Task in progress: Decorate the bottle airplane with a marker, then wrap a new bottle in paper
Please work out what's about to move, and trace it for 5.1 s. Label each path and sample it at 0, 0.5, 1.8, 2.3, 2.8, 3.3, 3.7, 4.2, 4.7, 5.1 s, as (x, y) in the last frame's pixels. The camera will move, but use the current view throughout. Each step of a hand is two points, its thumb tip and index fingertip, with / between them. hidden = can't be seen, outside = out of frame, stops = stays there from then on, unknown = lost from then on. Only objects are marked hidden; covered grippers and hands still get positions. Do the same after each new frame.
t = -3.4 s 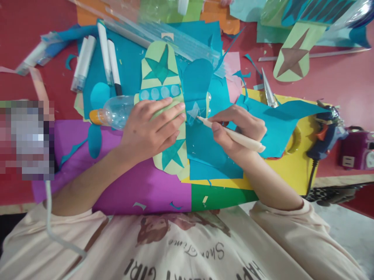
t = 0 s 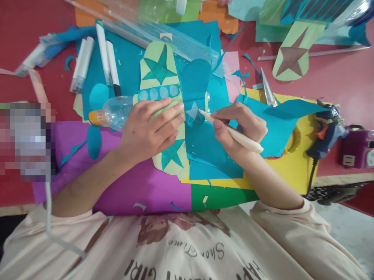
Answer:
cream white marker: (231, 131) (232, 132) (231, 134) (233, 133) (236, 131) (230, 131) (229, 131) (233, 131) (232, 130) (221, 132)
right hand: (213, 121)/(208, 126) (214, 120)/(210, 126) (212, 121)/(209, 129) (213, 120)/(210, 128) (217, 117)/(213, 124) (212, 121)/(210, 126) (212, 120)/(208, 127) (215, 119)/(212, 126) (215, 121)/(210, 120) (205, 125)/(203, 127)

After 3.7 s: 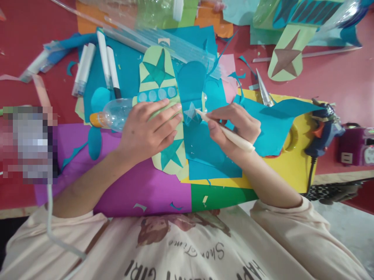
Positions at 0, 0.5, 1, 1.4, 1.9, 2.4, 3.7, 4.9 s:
cream white marker: (226, 131) (229, 131) (228, 129) (218, 131) (217, 135) stops
right hand: (209, 120)/(205, 127) (212, 119)/(209, 126) (211, 121)/(207, 121) (202, 125)/(201, 127) (199, 128)/(197, 130) (198, 129)/(197, 130) (198, 129)/(197, 130) (197, 130)/(198, 133)

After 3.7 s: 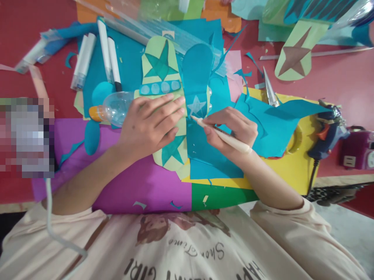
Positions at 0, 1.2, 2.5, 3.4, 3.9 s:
cream white marker: (221, 135) (222, 136) (221, 136) (222, 136) (238, 132)
right hand: (202, 127)/(201, 129) (201, 128)/(202, 132) (201, 128)/(202, 131) (203, 128)/(202, 131) (218, 124)/(214, 126)

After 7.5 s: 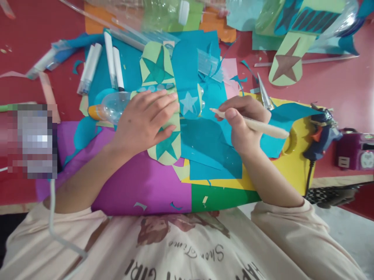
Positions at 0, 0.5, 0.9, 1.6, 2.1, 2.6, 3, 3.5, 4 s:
cream white marker: (250, 124) (238, 95) (236, 98) (226, 103) (236, 97) (237, 97) (237, 97) (234, 100) (234, 100)
right hand: (227, 112)/(219, 114) (195, 88)/(205, 103) (195, 90)/(206, 105) (187, 94)/(194, 106) (195, 87)/(207, 105) (198, 86)/(209, 104) (199, 87)/(208, 104) (195, 95)/(205, 109) (195, 95)/(207, 109)

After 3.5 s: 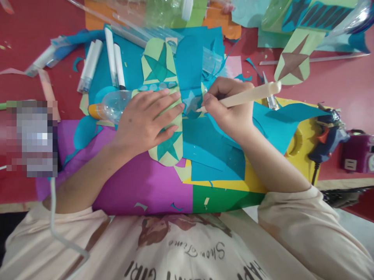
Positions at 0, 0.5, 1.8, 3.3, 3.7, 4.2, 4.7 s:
bottle airplane with orange cap and green star wings: (161, 103) (161, 103) (161, 102) (160, 102) (160, 103) (174, 101) (190, 83)
cream white marker: (238, 99) (239, 100) (242, 100) (252, 97) (249, 89) (236, 102) (227, 109)
left hand: (177, 128)/(185, 107) (177, 126)/(184, 107) (176, 127)/(184, 107) (177, 129)/(186, 108) (177, 130)/(186, 112) (184, 142)/(194, 133) (110, 113)/(115, 97)
right hand: (198, 94)/(208, 108) (198, 94)/(210, 108) (199, 89)/(211, 104) (209, 81)/(214, 103) (221, 80)/(229, 60) (209, 113)/(224, 82) unknown

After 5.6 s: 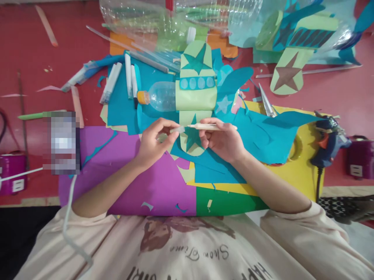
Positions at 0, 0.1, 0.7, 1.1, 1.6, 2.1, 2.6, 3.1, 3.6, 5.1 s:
bottle airplane with orange cap and green star wings: (193, 95) (193, 95) (193, 95) (193, 95) (193, 95) (193, 95) (193, 95) (193, 95) (191, 96) (289, 70)
cream white marker: (212, 127) (211, 127) (205, 131) (195, 130) (188, 140) (188, 139) (140, 99) (100, 81) (90, 92) (90, 92)
translucent marker cap: (178, 129) (178, 129) (180, 133) (172, 132) (168, 141) (168, 141) (116, 113) (111, 103) (106, 93) (106, 93)
left hand: (179, 132)/(178, 131) (180, 131)/(179, 129) (183, 135)/(185, 133) (175, 133)/(176, 131) (184, 145)/(184, 138) (183, 145)/(184, 142) (132, 107)/(130, 106) (109, 97)/(95, 83) (141, 112)/(144, 100) (160, 126)/(164, 126)
right hand: (215, 122)/(201, 124) (214, 123)/(201, 125) (205, 134)/(201, 131) (202, 131)/(193, 128) (194, 143)/(189, 140) (198, 142)/(191, 140) (212, 131)/(194, 133) (248, 112)/(247, 107) (216, 119)/(225, 88) (250, 114)/(251, 95)

